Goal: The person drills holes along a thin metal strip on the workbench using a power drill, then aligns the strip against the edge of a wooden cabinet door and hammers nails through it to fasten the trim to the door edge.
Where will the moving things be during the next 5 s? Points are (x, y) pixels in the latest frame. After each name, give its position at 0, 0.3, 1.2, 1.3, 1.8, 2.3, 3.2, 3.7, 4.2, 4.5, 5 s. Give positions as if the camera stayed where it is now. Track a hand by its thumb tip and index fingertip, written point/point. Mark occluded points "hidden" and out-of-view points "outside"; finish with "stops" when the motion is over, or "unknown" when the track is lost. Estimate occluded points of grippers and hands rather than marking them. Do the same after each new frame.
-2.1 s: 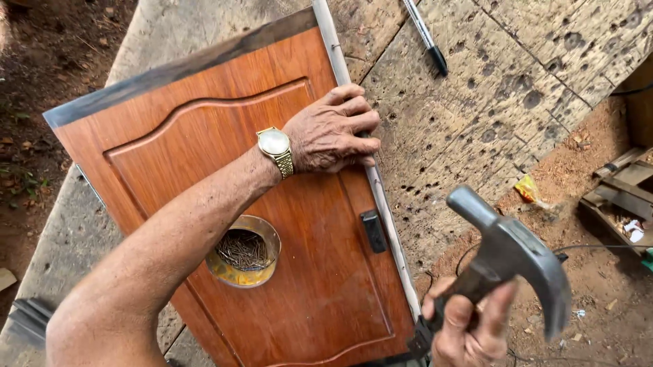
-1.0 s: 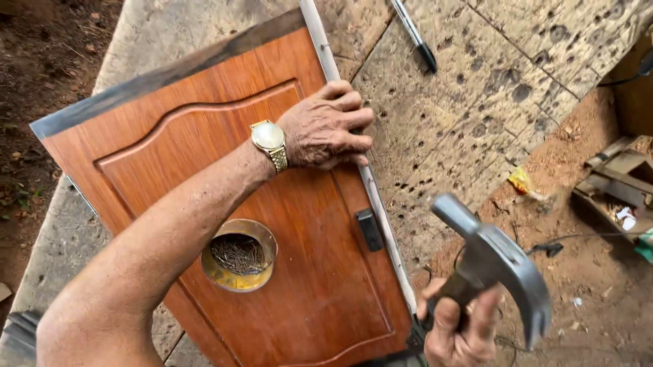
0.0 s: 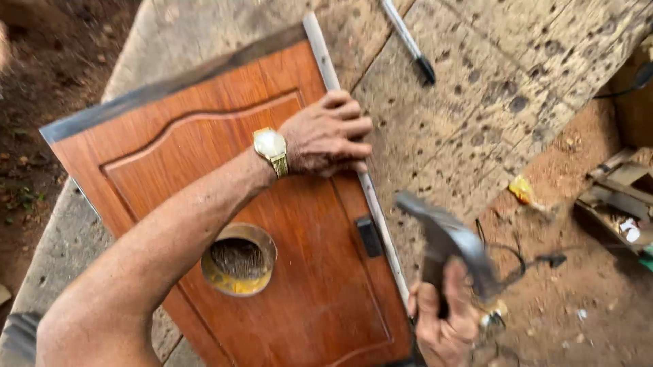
claw hammer: (441, 250) (418, 246) (402, 238) (434, 255) (457, 274) (457, 269) (439, 283) (443, 275) stops
thin metal strip: (367, 188) (364, 190) (363, 181) (364, 186) (366, 187) (371, 202) (380, 190) (381, 188) (377, 182) stops
wooden cabinet door: (247, 218) (245, 225) (244, 218) (240, 216) (242, 219) (246, 226) (271, 240) (265, 241) (257, 238) stops
left hand: (367, 169)/(352, 150) (364, 165)/(352, 145) (362, 168)/(349, 152) (362, 170)/(348, 153) (363, 172)/(348, 154) (365, 174)/(349, 153) (306, 8)/outside (335, 35)/(336, 13) (347, 56)/(343, 51) (336, 56)/(333, 47) (350, 42)/(341, 41)
right hand: (422, 288)/(445, 255) (408, 280)/(425, 252) (409, 274)/(420, 252) (411, 281)/(424, 260) (404, 280)/(418, 257) (419, 296)/(448, 277) (412, 304)/(435, 276) (415, 303)/(436, 282) stops

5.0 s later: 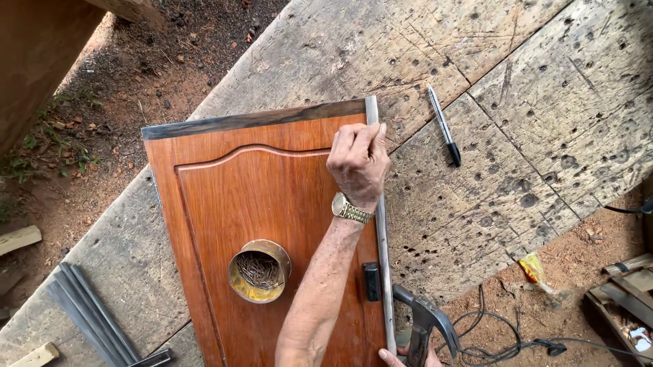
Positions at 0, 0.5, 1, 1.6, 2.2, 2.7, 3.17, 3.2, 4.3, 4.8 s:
claw hammer: (421, 328) (468, 307) (439, 139) (426, 149) (425, 176) (421, 177) (421, 170) (427, 170) (431, 173) (438, 177)
wooden cabinet door: (271, 240) (265, 234) (257, 227) (257, 223) (258, 225) (260, 222) stops
left hand: (384, 128)/(378, 126) (379, 123)/(372, 127) (372, 121)/(362, 126) (373, 123)/(366, 123) (375, 125)/(364, 124) (375, 124)/(367, 124) (373, 125)/(369, 129) (374, 124)/(370, 128) (374, 125)/(370, 130) (382, 125)/(365, 124)
right hand: (384, 346)/(412, 334) (457, 317)/(464, 308) (420, 165)/(452, 128) (418, 172)/(443, 136) (420, 210)/(441, 173) (415, 212)/(433, 174) (414, 208)/(433, 170) (418, 211)/(439, 173) (416, 211)/(442, 174) (428, 212)/(458, 177)

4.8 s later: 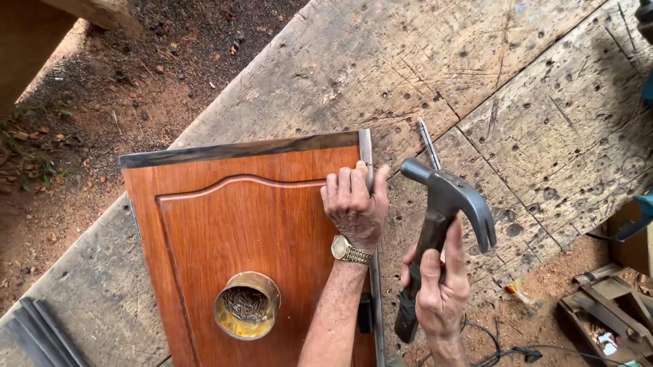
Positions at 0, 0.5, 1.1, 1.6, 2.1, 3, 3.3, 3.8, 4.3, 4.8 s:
claw hammer: (438, 219) (423, 215) (419, 205) (437, 218) (414, 196) (460, 248) (425, 217) (475, 244) (464, 246) (398, 203)
thin metal strip: (375, 265) (380, 262) (380, 252) (380, 250) (380, 248) (380, 251) (379, 256) (381, 252) (379, 260) (376, 255)
wooden cabinet door: (258, 266) (271, 274) (266, 259) (265, 258) (264, 255) (263, 258) (264, 263) (263, 260) (262, 266) (259, 260)
left hand: (379, 164)/(362, 164) (379, 99)/(366, 104) (410, 134)/(378, 119) (411, 122)/(375, 122) (409, 119)/(378, 122) (407, 117)/(372, 123) (404, 113)/(372, 123) (395, 117)/(373, 124) (395, 122)/(375, 123) (391, 124)/(371, 128)
right hand: (429, 254)/(458, 220) (418, 249)/(441, 214) (412, 238)/(434, 202) (417, 252)/(442, 220) (411, 243)/(430, 209) (433, 283)/(462, 256) (415, 251)/(434, 220) (445, 282)/(475, 251) (438, 264)/(442, 237) (402, 240)/(405, 229)

